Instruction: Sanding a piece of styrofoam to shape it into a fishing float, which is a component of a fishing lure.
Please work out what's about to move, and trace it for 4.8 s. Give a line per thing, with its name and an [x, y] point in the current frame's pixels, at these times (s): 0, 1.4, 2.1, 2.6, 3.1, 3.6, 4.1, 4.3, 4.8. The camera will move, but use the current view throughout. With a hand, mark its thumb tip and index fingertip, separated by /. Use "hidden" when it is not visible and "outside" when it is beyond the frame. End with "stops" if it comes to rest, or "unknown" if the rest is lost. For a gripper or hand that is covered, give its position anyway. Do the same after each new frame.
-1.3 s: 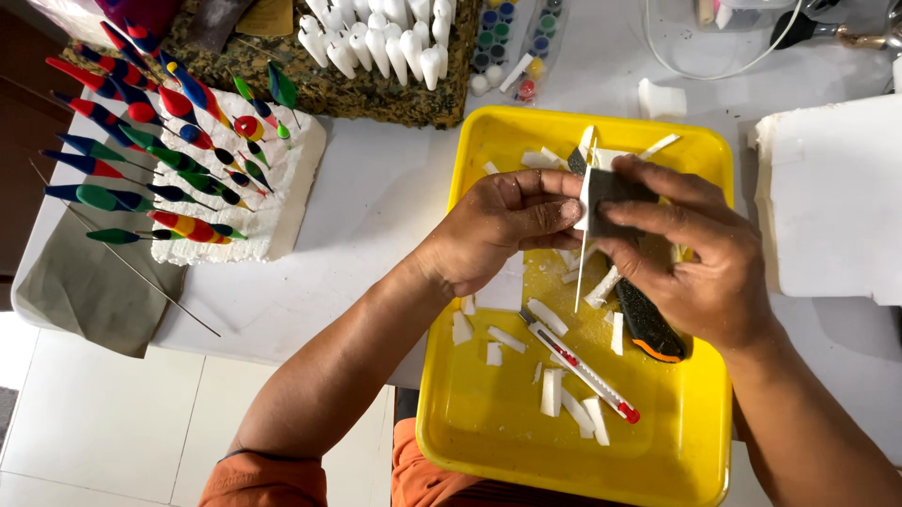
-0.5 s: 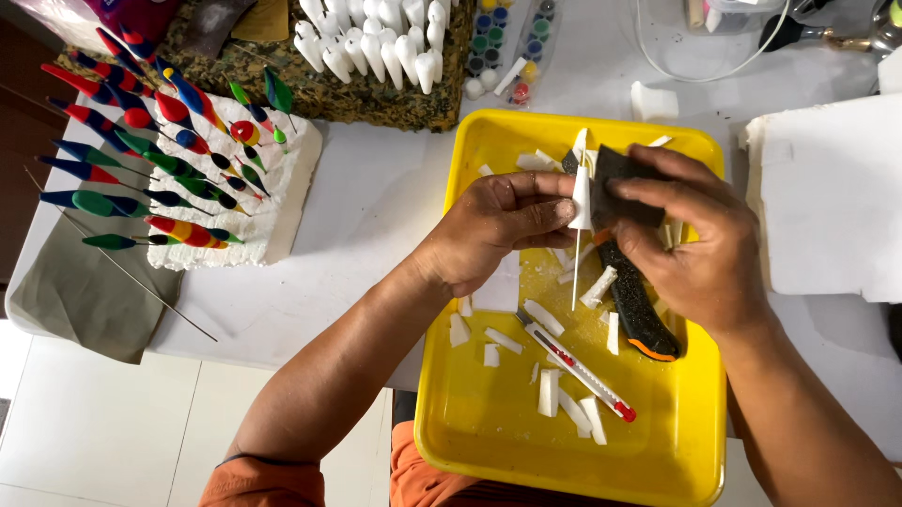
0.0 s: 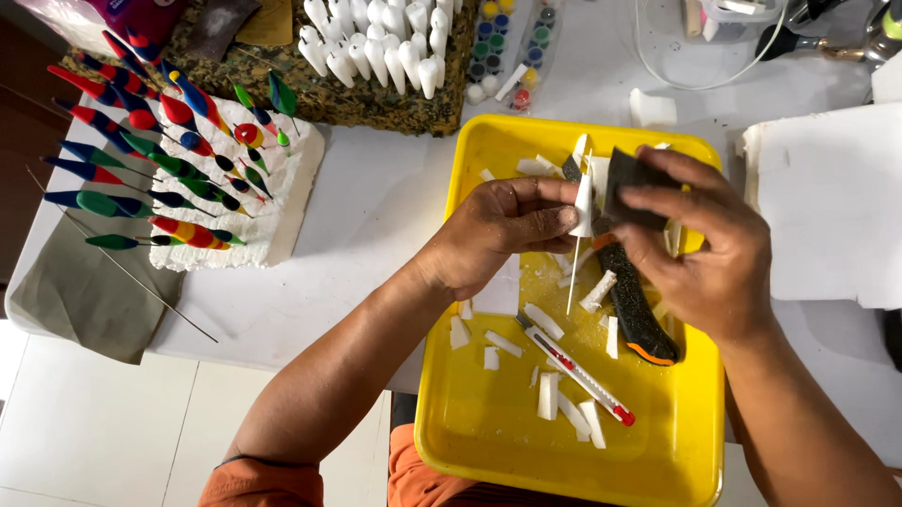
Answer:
white styrofoam float on a thin stick: [584, 207] [579, 203] [581, 208] [586, 185] [580, 202] stops
small dark sandpaper piece: [640, 190] [609, 215] [638, 190] [603, 220] [612, 213] [618, 208] [620, 199] [620, 207] [648, 180]
right hand: [621, 225]/[631, 192] [595, 247]/[599, 226] [622, 217]/[627, 188] [592, 247]/[597, 223] [596, 240]/[599, 219] [597, 241]/[610, 214] [605, 232]/[612, 204] [601, 241]/[611, 217] [635, 208]/[641, 177]

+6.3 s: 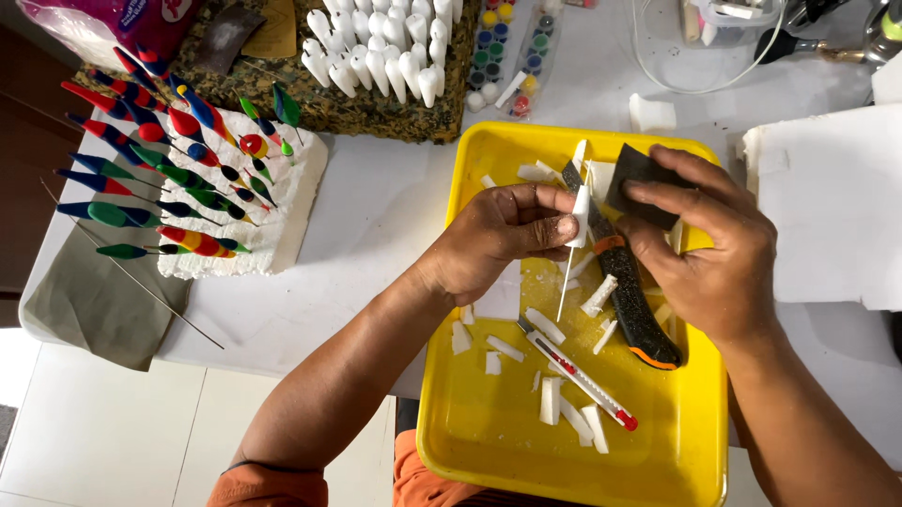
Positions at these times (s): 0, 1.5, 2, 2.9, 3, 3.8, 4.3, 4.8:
white styrofoam float on a thin stick: [579, 217] [601, 231] [609, 254] [594, 240] [598, 237] [602, 258] [583, 223] [567, 184]
small dark sandpaper piece: [645, 186] [617, 277] [617, 277] [617, 277] [617, 277] [617, 277] [617, 277] [595, 259]
left hand: [569, 228]/[577, 209] [619, 271]/[621, 184] [615, 271]/[641, 244] [596, 256]/[605, 223] [599, 262]/[611, 219] [595, 276]/[612, 244] [585, 244]/[601, 209] [565, 211]/[565, 181]
right hand: [633, 215]/[637, 185] [649, 230]/[652, 225] [645, 261]/[666, 261] [625, 263]/[620, 234] [644, 268]/[670, 214] [592, 247]/[601, 241] [623, 227]/[632, 193] [619, 255]/[609, 217]

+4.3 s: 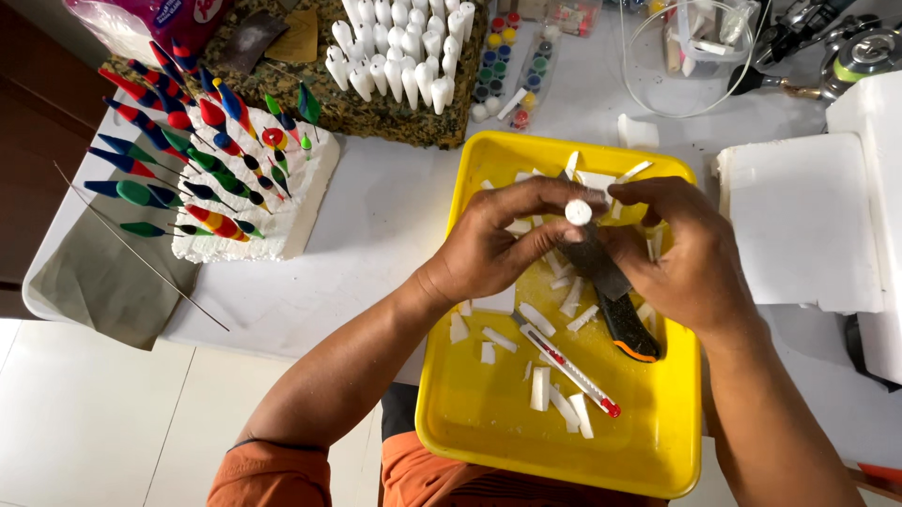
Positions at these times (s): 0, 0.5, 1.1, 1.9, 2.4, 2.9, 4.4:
white styrofoam float on a thin stick: [578, 213] [564, 182] [569, 190] [579, 209] stops
small dark sandpaper piece: [595, 261] [585, 253] [629, 203] [602, 203] [600, 201] [614, 199] [600, 207]
left hand: [578, 232]/[593, 201] [561, 205]/[561, 180] [568, 215]/[564, 188] [569, 208]/[581, 202] [573, 213]/[574, 201] [574, 215]/[579, 199] [578, 218]/[587, 195]
right hand: [611, 225]/[619, 194] [606, 252]/[598, 217] [636, 222]/[636, 178] [608, 249]/[610, 192] [603, 237]/[610, 190] [609, 233]/[619, 179] [596, 243]/[608, 201]

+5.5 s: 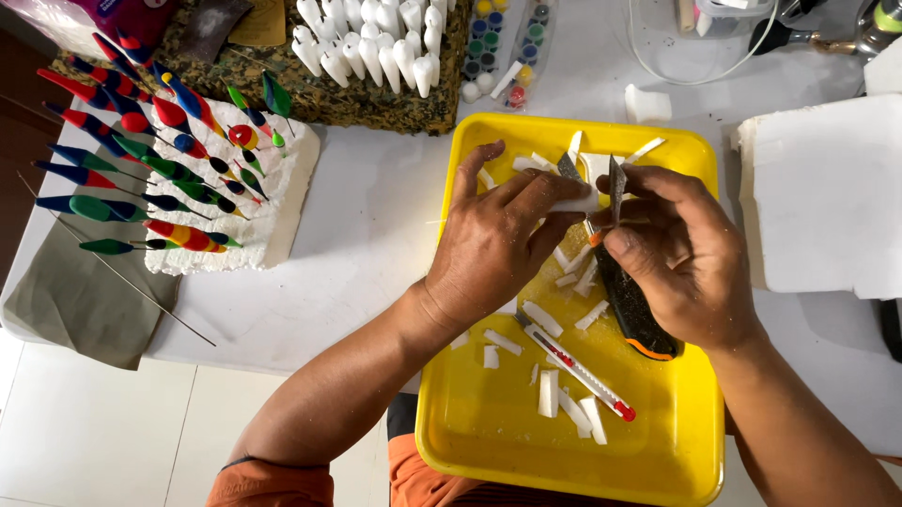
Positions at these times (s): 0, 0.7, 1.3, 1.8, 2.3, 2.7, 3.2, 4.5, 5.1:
white styrofoam float on a thin stick: [579, 203] [579, 202] [582, 203] [580, 202] [599, 206] stops
small dark sandpaper piece: [616, 192] [595, 197] [604, 209] [602, 201] [673, 191] [637, 219] [650, 198] [648, 215] [653, 195]
left hand: [567, 206]/[579, 194] [563, 200]/[576, 190] [572, 209]/[586, 198] [572, 210]/[583, 194] [588, 223]/[601, 190] [588, 224]/[599, 198] [591, 220]/[596, 195] stops
right hand: [615, 241]/[628, 179] [598, 238]/[602, 192] [601, 246]/[608, 184] [602, 242]/[615, 186] [666, 235]/[684, 173] [625, 254]/[628, 207] [633, 218]/[636, 174] [634, 244]/[641, 196] [633, 213]/[642, 172]

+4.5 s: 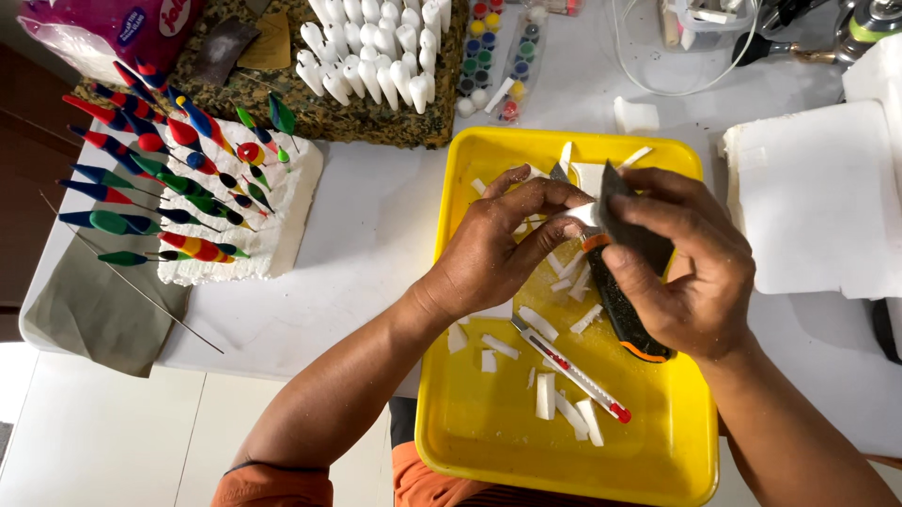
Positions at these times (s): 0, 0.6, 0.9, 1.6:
small dark sandpaper piece: [629, 218] [635, 200] [623, 207] [611, 210]
right hand: [617, 246]/[621, 201] [617, 217]/[625, 178] [606, 225]/[614, 186] [599, 229]/[608, 186]

